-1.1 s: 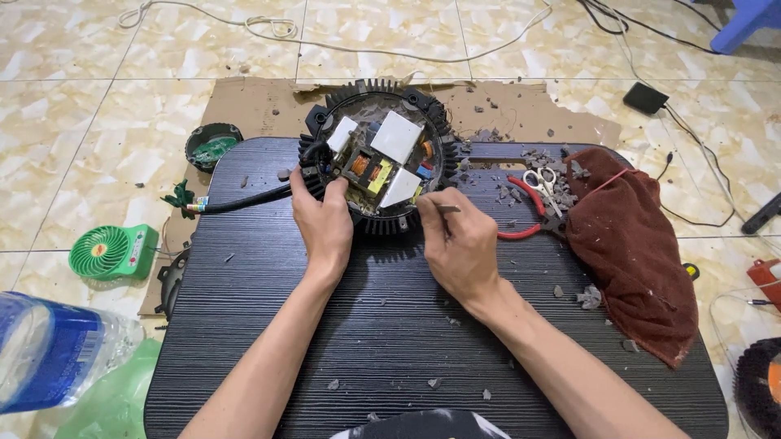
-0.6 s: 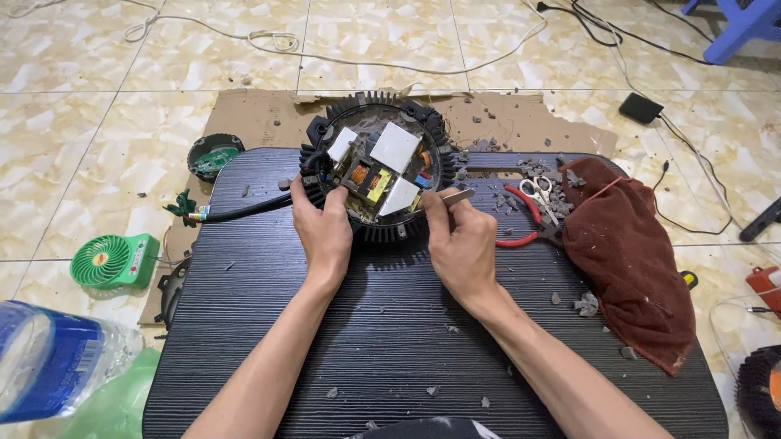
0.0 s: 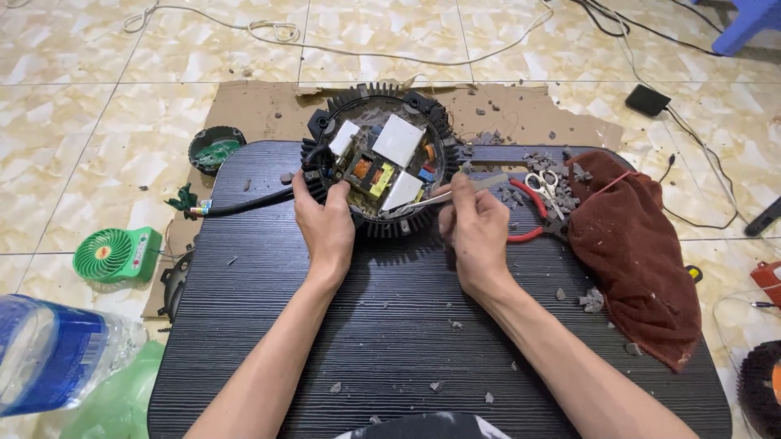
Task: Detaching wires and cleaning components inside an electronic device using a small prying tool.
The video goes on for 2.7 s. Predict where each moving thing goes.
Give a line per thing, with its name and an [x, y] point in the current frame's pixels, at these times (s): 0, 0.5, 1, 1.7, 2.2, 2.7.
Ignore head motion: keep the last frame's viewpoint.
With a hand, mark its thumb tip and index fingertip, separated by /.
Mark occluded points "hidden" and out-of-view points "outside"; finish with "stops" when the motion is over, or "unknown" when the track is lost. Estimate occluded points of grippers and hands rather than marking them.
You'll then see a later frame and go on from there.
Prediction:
metal tweezers used as a prying tool: [449, 195] [520, 170] [442, 205] [434, 198] [444, 208] [429, 214]
right hand: [460, 179]/[435, 200] [535, 158]/[513, 164] [435, 197]/[429, 206] [418, 194]/[423, 210] [430, 197]/[429, 205] [412, 210]/[417, 211]

